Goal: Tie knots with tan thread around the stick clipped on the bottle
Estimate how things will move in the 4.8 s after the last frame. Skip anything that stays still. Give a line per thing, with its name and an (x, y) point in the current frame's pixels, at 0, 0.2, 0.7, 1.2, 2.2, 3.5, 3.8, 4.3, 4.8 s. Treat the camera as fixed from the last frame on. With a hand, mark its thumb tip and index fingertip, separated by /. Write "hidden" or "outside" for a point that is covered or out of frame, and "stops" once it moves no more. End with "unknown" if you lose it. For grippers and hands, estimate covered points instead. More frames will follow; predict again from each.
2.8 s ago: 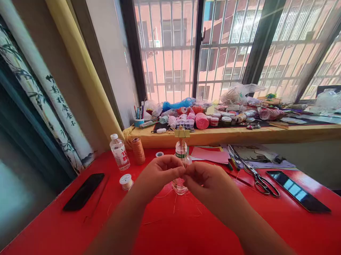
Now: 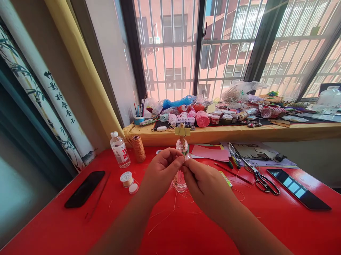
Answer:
tan thread: (184, 161) (183, 162) (182, 163) (184, 162) (187, 162) (189, 159) (189, 160) (189, 158) (191, 161)
left hand: (185, 156)/(183, 159) (184, 156)/(184, 159) (182, 157)/(182, 158) (185, 157)/(182, 159) (188, 160)/(183, 164) (190, 158)/(180, 164) (188, 161)/(178, 165) (186, 155)/(187, 163) (192, 162)/(185, 165)
right hand: (184, 168)/(185, 178) (184, 168)/(187, 179) (185, 169)/(185, 180) (185, 166)/(182, 172) (191, 157)/(195, 164) (191, 155)/(197, 161) (191, 154)/(197, 161) (192, 154)/(193, 161) (192, 155)/(197, 163)

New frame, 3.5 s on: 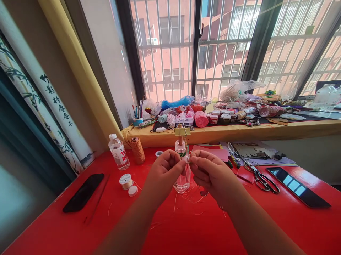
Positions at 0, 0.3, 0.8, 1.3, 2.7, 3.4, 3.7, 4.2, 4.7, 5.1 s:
left hand: (188, 159)/(179, 165) (186, 162)/(177, 166) (184, 156)/(186, 164) (190, 163)/(184, 165) (193, 162)/(184, 168) (192, 164)/(183, 168) (192, 163)/(182, 169) (190, 163)/(181, 169) (191, 164)/(181, 168) (192, 167)/(183, 168)
right hand: (189, 156)/(195, 162) (189, 155)/(195, 162) (190, 155)/(192, 161) (190, 156)/(196, 164) (183, 161)/(187, 160) (187, 163)/(189, 167) (186, 161)/(186, 167) (188, 160)/(190, 164) (189, 161)/(193, 164) (190, 161)/(195, 164)

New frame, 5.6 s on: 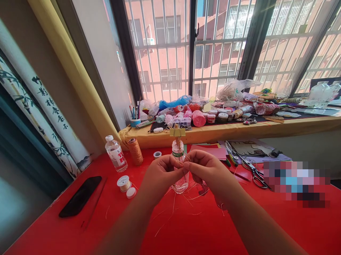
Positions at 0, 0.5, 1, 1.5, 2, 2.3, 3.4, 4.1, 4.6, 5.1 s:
tan thread: (186, 166) (187, 165) (185, 166) (186, 164) (186, 166) (187, 172) (186, 171) (188, 170) (191, 176) (188, 174)
right hand: (182, 163)/(188, 165) (183, 158)/(191, 167) (180, 160)/(185, 166) (183, 158)/(188, 165) (186, 159)/(188, 161) (190, 177)/(190, 184) (196, 179)/(186, 179) (236, 134)/(236, 147) (197, 188)/(212, 214) (195, 179)/(211, 198)

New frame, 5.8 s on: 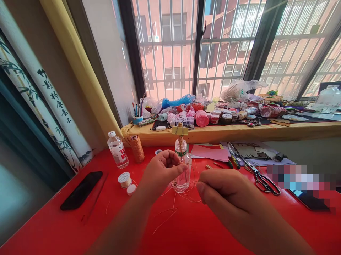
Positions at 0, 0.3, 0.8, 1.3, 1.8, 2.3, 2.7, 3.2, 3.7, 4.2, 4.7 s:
tan thread: (191, 175) (192, 176) (193, 176) (191, 176) (191, 180) (193, 177) (190, 173) (191, 167) (191, 164) (191, 164) (193, 169)
left hand: (191, 165)/(179, 164) (190, 165)/(178, 164) (191, 167)/(179, 165) (191, 166)/(179, 164) (190, 166)/(179, 163) (190, 169)/(179, 165) (192, 167)/(180, 165) (193, 166)/(191, 158) (192, 170)/(191, 166) stops
right hand: (198, 184)/(221, 202) (200, 186)/(221, 208) (200, 184)/(222, 202) (197, 184)/(215, 197) (201, 199)/(222, 219) (200, 188)/(223, 209) (192, 174)/(206, 192) (191, 161)/(198, 181) (187, 167)/(179, 157) (205, 148)/(203, 150) (232, 152)/(226, 151)

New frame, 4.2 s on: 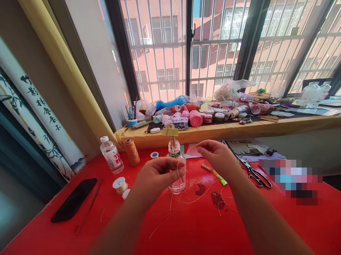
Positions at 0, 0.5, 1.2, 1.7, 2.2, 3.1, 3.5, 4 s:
tan thread: (184, 164) (185, 170) (184, 164) (185, 163) (180, 157) (179, 162) (182, 171) (177, 167)
left hand: (186, 171)/(183, 166) (186, 171)/(182, 166) (186, 171)/(181, 166) (186, 170)/(182, 166) (183, 171)/(178, 165) (180, 174)/(177, 168) (186, 175)/(177, 169) (181, 168)/(170, 169)
right hand: (197, 148)/(196, 150) (224, 150)/(219, 149) (188, 158)/(187, 161) (193, 143)/(195, 151) (191, 114)/(202, 121) (190, 110)/(196, 118) (182, 165)/(182, 170) (175, 162)/(178, 170)

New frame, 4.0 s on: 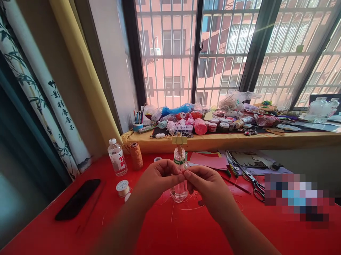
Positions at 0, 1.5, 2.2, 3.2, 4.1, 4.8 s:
tan thread: (183, 174) (185, 174) (180, 181) (183, 183) stops
left hand: (188, 176)/(176, 175) (187, 176)/(182, 175) (189, 175)/(180, 173) (191, 178)/(182, 177) stops
right hand: (182, 169)/(184, 177) (183, 168)/(185, 176) (182, 194)/(176, 194) (188, 190)/(184, 203) (184, 198)/(180, 186) (186, 188)/(185, 189)

